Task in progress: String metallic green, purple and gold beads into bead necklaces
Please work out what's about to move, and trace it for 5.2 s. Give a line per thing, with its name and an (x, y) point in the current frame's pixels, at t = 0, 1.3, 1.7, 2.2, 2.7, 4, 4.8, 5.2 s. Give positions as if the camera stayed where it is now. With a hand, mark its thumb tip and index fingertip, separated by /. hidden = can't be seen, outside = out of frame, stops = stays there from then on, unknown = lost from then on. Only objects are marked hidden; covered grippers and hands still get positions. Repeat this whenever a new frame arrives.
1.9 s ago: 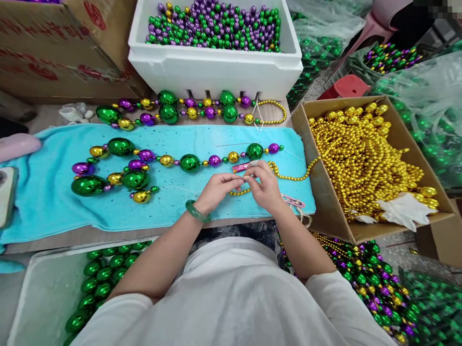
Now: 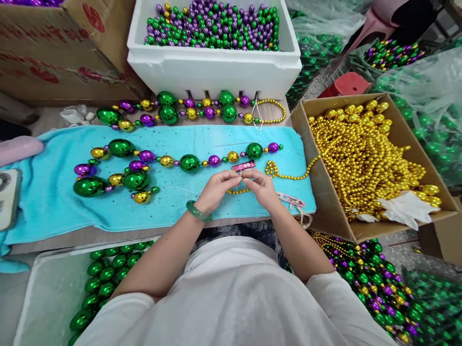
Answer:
strand of small gold beads: (242, 191) (239, 189) (237, 184) (233, 182) (265, 180) (240, 183) stops
left hand: (244, 179)/(242, 181) (237, 175)/(239, 179) (231, 175)/(234, 175) (230, 171)/(231, 174) (230, 171)/(229, 174) (235, 176)/(234, 179) stops
right hand: (242, 178)/(239, 178) (242, 174)/(239, 176) (235, 173)/(235, 176) (236, 172)/(234, 175) (233, 176)/(228, 174) (244, 167)/(246, 171) (245, 167)/(244, 173) (245, 173)/(243, 170)

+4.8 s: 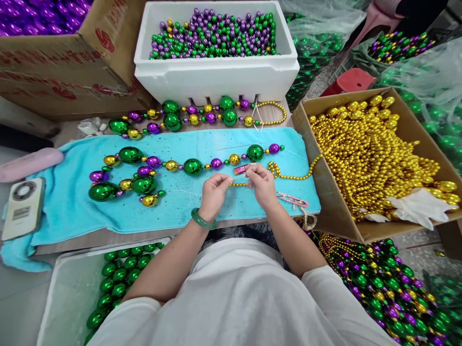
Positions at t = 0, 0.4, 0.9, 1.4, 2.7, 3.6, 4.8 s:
strand of small gold beads: (242, 185) (241, 185) (239, 185) (242, 186) (245, 175) (238, 187) (250, 181)
left hand: (233, 179)/(232, 181) (233, 178)/(232, 180) (236, 180)/(236, 182) (234, 178)/(233, 179) (187, 185)/(183, 187) (190, 183)/(191, 182) (262, 173)/(259, 181)
right hand: (246, 169)/(245, 175) (246, 175)/(244, 172) (249, 168)/(249, 170) (248, 170)/(245, 170) (288, 168)/(288, 166) (274, 179)/(270, 174) (264, 173)/(262, 176)

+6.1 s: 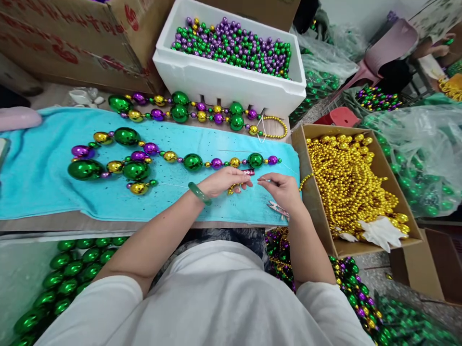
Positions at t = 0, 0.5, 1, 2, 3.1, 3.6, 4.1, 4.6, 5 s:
strand of small gold beads: (234, 190) (235, 189) (239, 188) (226, 189) (228, 190) (228, 190) (225, 190) stops
left hand: (254, 179)/(253, 187) (187, 186)/(191, 186) (186, 186)/(188, 189) (175, 193)/(178, 185) (192, 193)/(193, 185) (191, 192)/(193, 190) (196, 193)/(197, 185) (197, 192)/(199, 188) (208, 191)/(209, 190)
right hand: (259, 181)/(259, 181) (289, 180)/(290, 183) (293, 174)/(297, 179) (271, 188)/(270, 189) stops

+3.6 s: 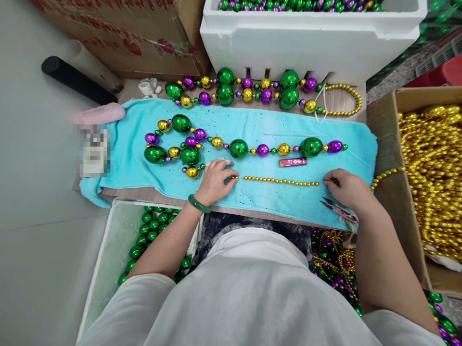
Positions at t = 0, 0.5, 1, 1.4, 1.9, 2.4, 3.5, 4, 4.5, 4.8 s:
strand of small gold beads: (273, 180) (271, 179) (270, 180) (269, 179) (272, 179) (271, 180) (255, 177) (264, 178) (263, 177) (271, 179)
left hand: (236, 180)/(237, 177) (240, 181)/(242, 172) (242, 180)/(244, 176) (252, 180)/(253, 178) (259, 180)/(260, 179) (269, 181)/(269, 180) (283, 183)/(283, 181) (296, 184)/(294, 182) (289, 186)/(289, 182) (306, 188)/(303, 183)

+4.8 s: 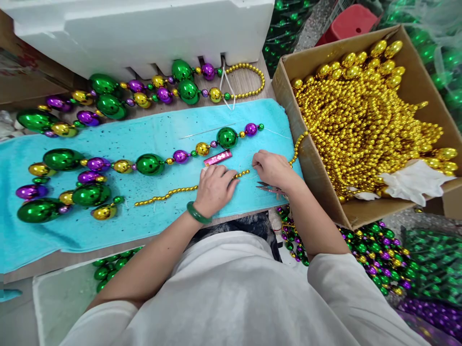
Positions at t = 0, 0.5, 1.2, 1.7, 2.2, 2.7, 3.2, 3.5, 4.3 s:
strand of small gold beads: (189, 188) (191, 188) (171, 194) (160, 200) (178, 200) stops
left hand: (236, 181)/(235, 176) (245, 177)/(244, 172) (216, 184)/(217, 186) (220, 182)/(222, 168) (219, 164)/(222, 162) (262, 160)/(266, 159) (242, 161)/(243, 167) (236, 163)/(237, 168) (239, 167)/(240, 171)
right hand: (259, 164)/(254, 167) (259, 164)/(254, 168) (251, 155)/(251, 155) (255, 150)/(254, 151) (274, 149)/(270, 150) (267, 160)/(261, 161) (267, 154)/(261, 142) (283, 132)/(284, 136) (276, 194)/(274, 191)

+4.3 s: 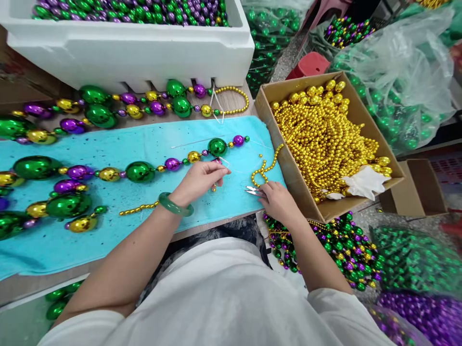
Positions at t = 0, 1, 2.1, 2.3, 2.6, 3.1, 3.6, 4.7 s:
pink thread snips: (258, 192) (244, 188) hidden hidden hidden (253, 189) stops
unfinished large green, purple and gold bead necklace: (81, 173) (81, 173) (81, 173) (81, 173) (81, 173) (81, 173) (80, 171) (62, 175)
left hand: (230, 171)/(230, 175) (230, 175)/(230, 180) (218, 169)/(221, 171) (213, 161)/(219, 160) (206, 172)/(214, 169) (192, 175)/(192, 176) (182, 171)/(183, 172) (175, 183)/(178, 183)
right hand: (262, 197)/(260, 194) (245, 179)/(232, 191) (232, 181)/(229, 167) (206, 177)/(207, 170) (199, 169)/(202, 170) (239, 135)/(231, 132) (259, 140)/(254, 139) (267, 133)/(262, 133)

